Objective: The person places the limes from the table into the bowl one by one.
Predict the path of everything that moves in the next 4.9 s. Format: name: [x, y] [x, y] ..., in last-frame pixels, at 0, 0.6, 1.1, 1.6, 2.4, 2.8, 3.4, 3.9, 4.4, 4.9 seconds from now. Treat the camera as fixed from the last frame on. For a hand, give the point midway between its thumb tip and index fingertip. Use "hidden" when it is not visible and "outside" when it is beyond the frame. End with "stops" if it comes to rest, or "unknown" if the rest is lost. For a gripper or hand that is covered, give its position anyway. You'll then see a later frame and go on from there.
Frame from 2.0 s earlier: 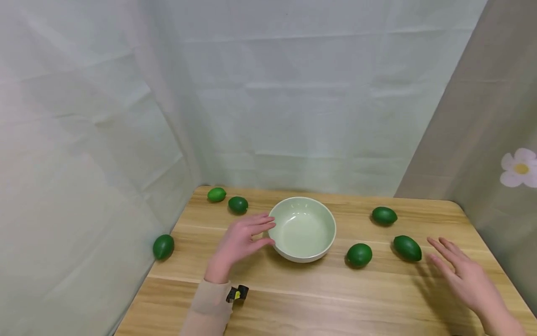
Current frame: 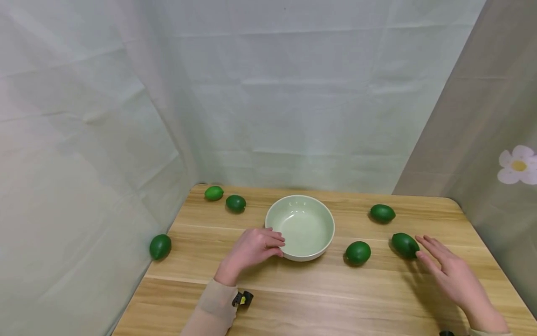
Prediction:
right hand: [410, 245] [409, 242] [405, 241] [404, 241] [401, 242] [397, 243] stops

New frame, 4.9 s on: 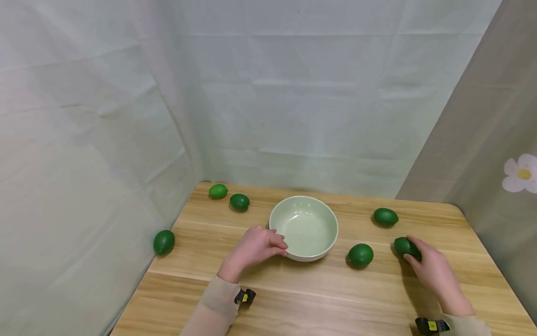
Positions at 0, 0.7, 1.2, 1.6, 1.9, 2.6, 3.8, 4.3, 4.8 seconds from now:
dark green lime: [408, 249] [408, 248] [408, 247] [409, 248] [409, 248] [410, 248] [407, 245] [389, 229] [366, 216]
right hand: [398, 247] [399, 246] [400, 246] [401, 246] [401, 246] [402, 247] [398, 242] [382, 228] [360, 214]

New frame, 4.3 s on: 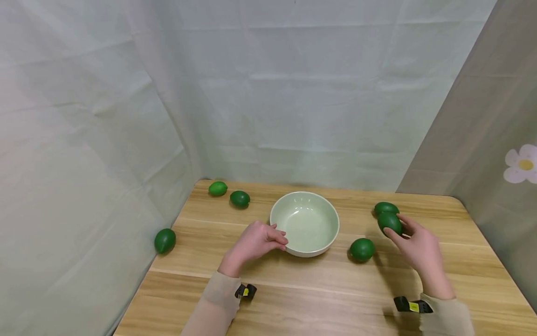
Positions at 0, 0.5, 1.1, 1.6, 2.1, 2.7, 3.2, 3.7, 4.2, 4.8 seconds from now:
dark green lime: [390, 224] [367, 211] [354, 208] [343, 212] [331, 214] [316, 214] [310, 221] [303, 222] [301, 223] [301, 219]
right hand: [383, 222] [361, 209] [345, 206] [335, 209] [323, 212] [306, 213] [297, 219] [289, 221] [288, 223] [288, 218]

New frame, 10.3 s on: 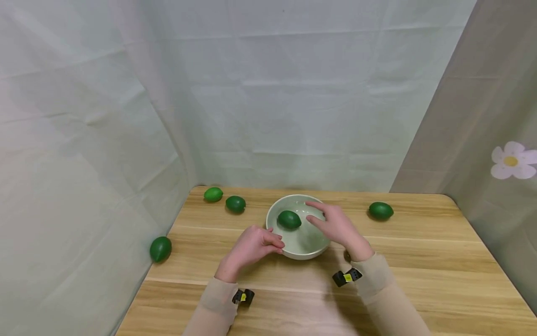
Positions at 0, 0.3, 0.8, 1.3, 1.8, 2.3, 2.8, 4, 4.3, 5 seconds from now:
right hand: [298, 210] [309, 210] [332, 216] [343, 221] [352, 227] [354, 234] [350, 237] [345, 252] stops

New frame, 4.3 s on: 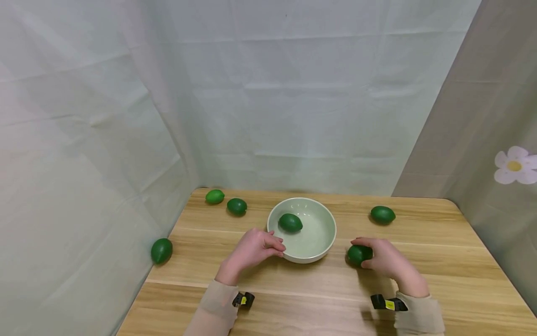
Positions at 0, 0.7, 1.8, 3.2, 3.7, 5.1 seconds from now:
dark green lime: [359, 255] [360, 254] [360, 254] [361, 252] [362, 246] [363, 231]
right hand: [349, 256] [349, 256] [349, 255] [349, 252] [350, 245] [353, 231]

